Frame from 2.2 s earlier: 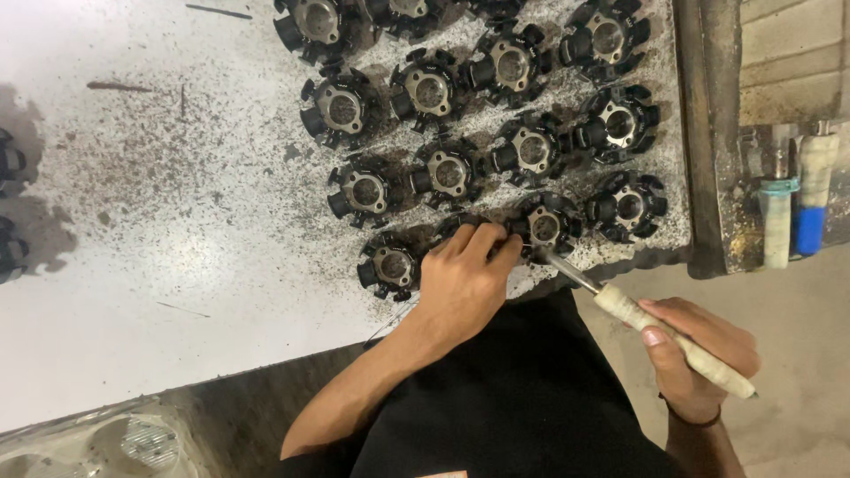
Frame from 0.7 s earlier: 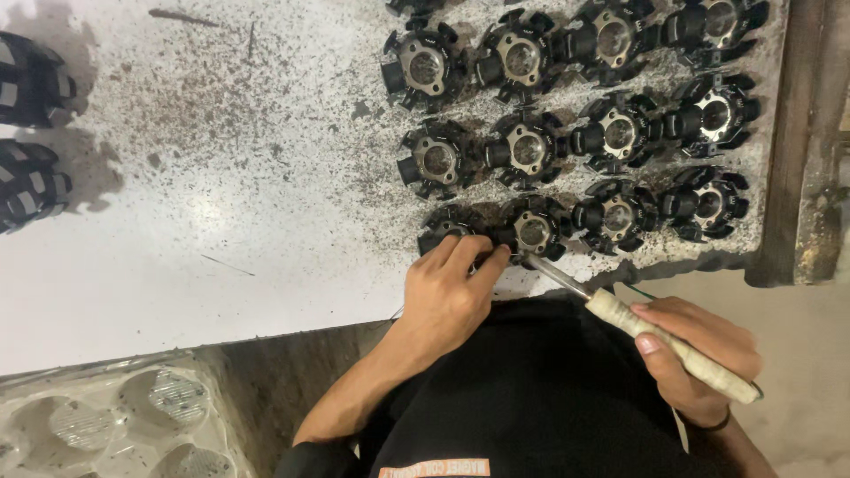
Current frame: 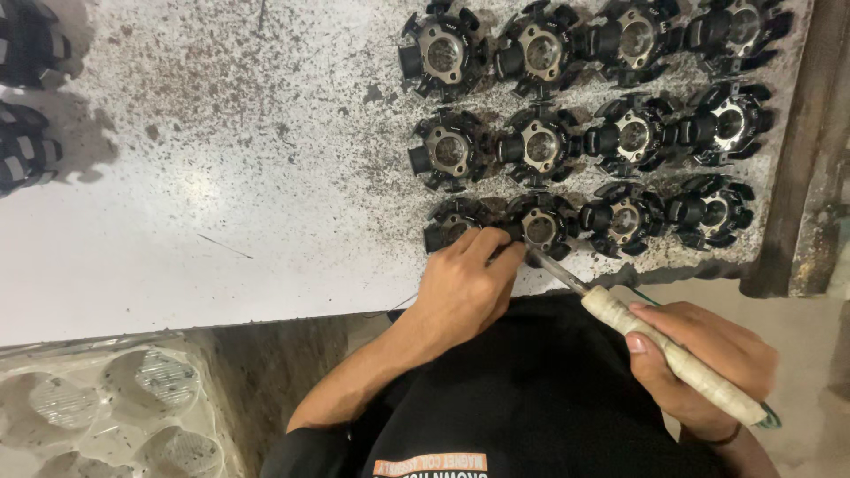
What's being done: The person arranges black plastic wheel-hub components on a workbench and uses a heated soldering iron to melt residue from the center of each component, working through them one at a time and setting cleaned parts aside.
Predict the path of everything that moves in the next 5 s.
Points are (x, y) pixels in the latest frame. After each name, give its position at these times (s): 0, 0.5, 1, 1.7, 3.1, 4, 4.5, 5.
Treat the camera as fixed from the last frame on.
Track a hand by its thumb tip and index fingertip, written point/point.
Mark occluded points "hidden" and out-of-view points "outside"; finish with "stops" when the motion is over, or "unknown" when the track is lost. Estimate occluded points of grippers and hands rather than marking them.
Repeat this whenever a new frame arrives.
white-handled soldering iron: (640, 333) (657, 255) (657, 247) (644, 247) (686, 124) (714, 27) outside outside
thin solder wire: (405, 301) hidden hidden hidden hidden (353, 212) (397, 255) (401, 263)
left hand: (507, 273)/(522, 246) (492, 174)/(517, 144) (502, 197)/(517, 170) (512, 188)/(520, 171) (507, 120)/(519, 94) outside (498, 7)/outside (508, 16)/outside
right hand: (636, 332)/(647, 306) (668, 263)/(672, 240) (653, 241)/(666, 218) (634, 240)/(650, 218) (685, 113)/(690, 89) (734, 25)/(718, 18) outside outside

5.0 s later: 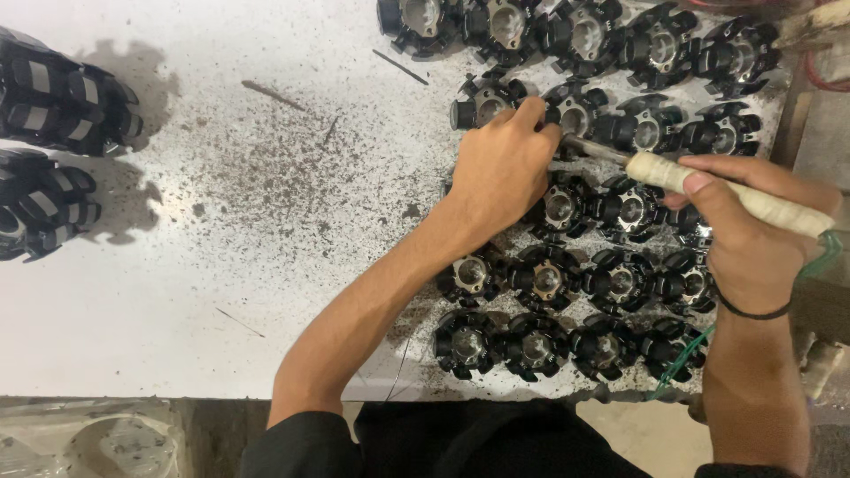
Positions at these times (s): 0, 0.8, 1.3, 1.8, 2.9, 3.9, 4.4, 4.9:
white-handled soldering iron: (693, 183) (696, 172) (720, 157) (698, 95) (719, 44) (839, 346) (846, 419) (835, 362)
thin solder wire: (404, 356) (403, 354) (415, 301) (426, 251) (432, 247) (411, 281) hidden hidden
left hand: (530, 163)/(541, 143) (535, 151)/(544, 137) (540, 118)/(553, 112) (531, 64)/(549, 41) (552, 51)/(562, 40) outside unknown
right hand: (696, 169)/(691, 160) (697, 160)/(686, 157) (729, 150)/(712, 149) (713, 94)/(704, 85) (726, 22)/(713, 27) (824, 345)/(840, 328) outside (758, 360)/(784, 363)

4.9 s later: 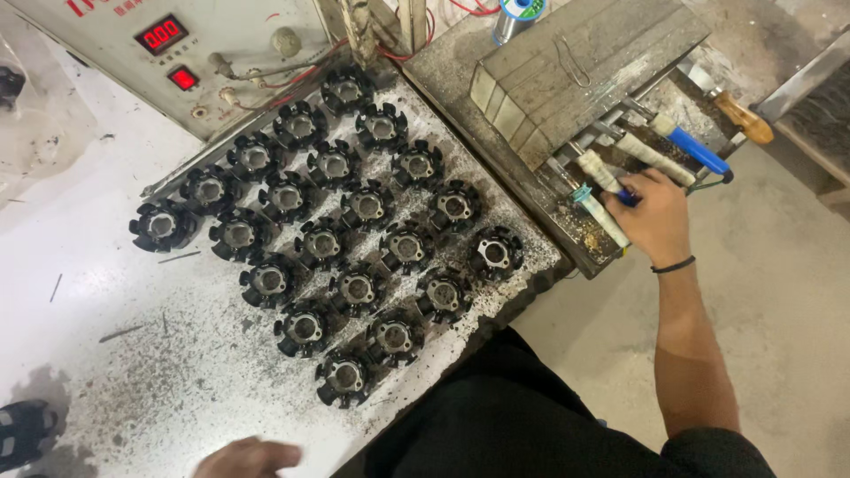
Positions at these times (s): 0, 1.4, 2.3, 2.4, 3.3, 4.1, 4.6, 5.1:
blue-handled soldering iron with taped grip: (600, 173) (538, 366) (508, 390) (508, 389) (481, 310) (435, 256) (422, 251) (398, 214)
thin solder wire: hidden outside outside outside (289, 469) hidden hidden hidden
left hand: (278, 430)/(287, 421) (341, 421)/(332, 396) (367, 424)/(357, 403) (368, 424)/(359, 402) (322, 369)/(311, 353) (241, 307)/(237, 290) (297, 299)/(295, 293) (270, 304)/(271, 291)
right hand: (609, 199)/(624, 184) (512, 380)/(496, 348) (467, 408)/(460, 374) (468, 408)/(461, 375) (441, 329)/(440, 302) (399, 272)/(400, 245) (378, 268)/(379, 248) (358, 230)/(350, 219)

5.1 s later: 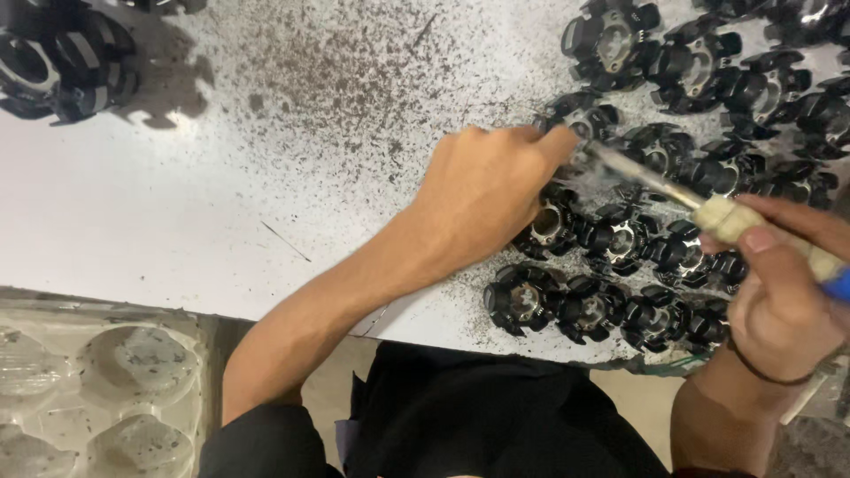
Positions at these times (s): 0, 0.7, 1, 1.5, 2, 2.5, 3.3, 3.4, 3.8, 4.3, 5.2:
blue-handled soldering iron with taped grip: (741, 226) (743, 155) (748, 133) (764, 102) (822, 36) (823, 8) outside outside outside outside (841, 266)
thin solder wire: hidden (402, 276) (406, 264) (407, 272) (414, 253) (421, 235) (390, 217) (393, 218) (400, 231) (404, 220) (602, 285)
left hand: (536, 151)/(555, 141) (554, 79)/(573, 61) (557, 61)/(575, 47) (573, 58)/(584, 43) unknown
right hand: (749, 226)/(750, 200) (740, 149)/(751, 130) (751, 139)/(763, 112) (776, 109)/(778, 86) (817, 43)/(840, 9) outside outside outside outside outside (811, 251)/(804, 247)

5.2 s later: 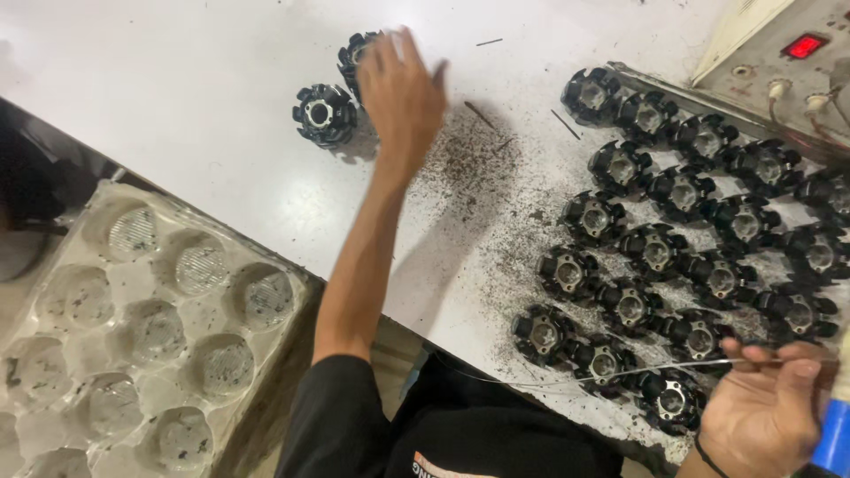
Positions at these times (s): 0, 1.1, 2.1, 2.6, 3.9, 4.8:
blue-handled soldering iron with taped grip: (842, 378) (783, 376) (774, 387) (759, 381) (755, 379) (766, 382)
thin solder wire: (624, 373) (635, 402) (605, 408) (601, 409) (591, 406) (610, 411)
black plastic hub with metal center: (359, 57) (563, 151) stops
black plastic hub with metal center: (376, 83) (376, 83) (522, 198) (537, 201) stops
black plastic hub with metal center: (387, 106) (387, 106) (387, 106) (387, 106) (510, 257) (510, 256)
black plastic hub with metal center: (320, 113) (320, 113) (320, 113) (320, 113) (320, 113) (382, 160)
black plastic hub with metal center: (335, 126) (335, 126) (335, 126) (335, 126) (335, 126) (397, 165)
black plastic hub with metal center: (345, 135) (345, 135) (345, 135) (345, 135) (345, 135) (409, 172)
left hand: (464, 68)/(421, 34) (549, 190)/(554, 157) (517, 226)/(501, 204) (523, 214)/(511, 165) (495, 275)/(498, 231) (414, 197)/(395, 176)
right hand: (808, 358)/(808, 361) (735, 382)/(780, 383) (728, 393)/(772, 393) (718, 391)/(760, 388) (712, 391)/(759, 387) (725, 388)/(764, 381)

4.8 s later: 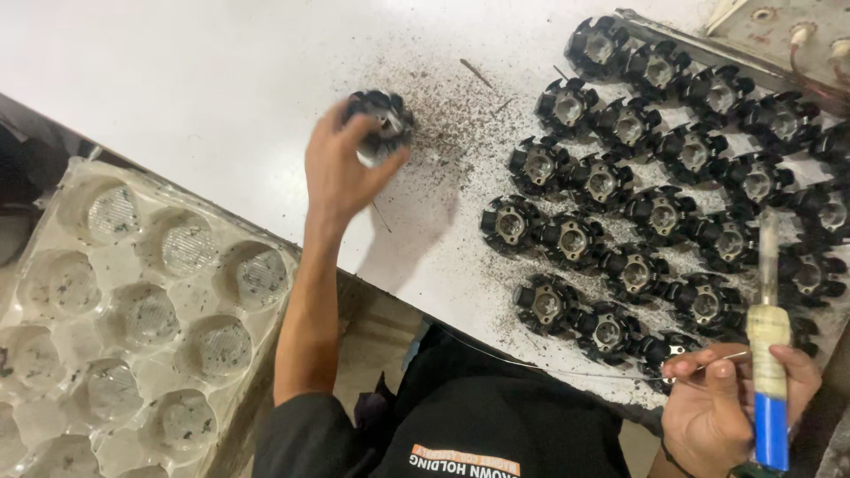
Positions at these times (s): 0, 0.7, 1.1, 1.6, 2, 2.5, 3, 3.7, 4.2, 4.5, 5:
blue-handled soldering iron with taped grip: (769, 345) (751, 340) (731, 318) (750, 321) (728, 311) (720, 202) (679, 183) (671, 161) (671, 221) (650, 274) (646, 258)
thin solder wire: (611, 377) (604, 376) (598, 369) (607, 369) (586, 361) (504, 304) (439, 259) hidden hidden hidden hidden
black plastic hub with metal center: (373, 125) (486, 287) stops
black plastic hub with metal center: (389, 131) (367, 120) (492, 103) (512, 69) stops
black plastic hub with metal center: (402, 138) (385, 125) (385, 125) (387, 119) (489, 137) (479, 128) stops
left hand: (408, 165)/(387, 144) (434, 198)/(404, 159) (477, 147)/(484, 115) (420, 142)/(382, 87) (497, 178)/(486, 101) (594, 192)/(612, 198) (531, 142)/(551, 124) (550, 145)/(556, 138) (507, 188)/(526, 178) (506, 201)/(525, 183) (515, 209)/(526, 193)
right hand: (727, 352)/(766, 344) (707, 354)/(755, 346) (696, 340)/(733, 332) (705, 339)/(746, 333) (678, 331)/(721, 322) (700, 239)/(716, 191) (677, 188)/(676, 170) (666, 156)/(669, 137) (677, 221)/(675, 201) (653, 281)/(664, 258) (634, 258)/(648, 235)

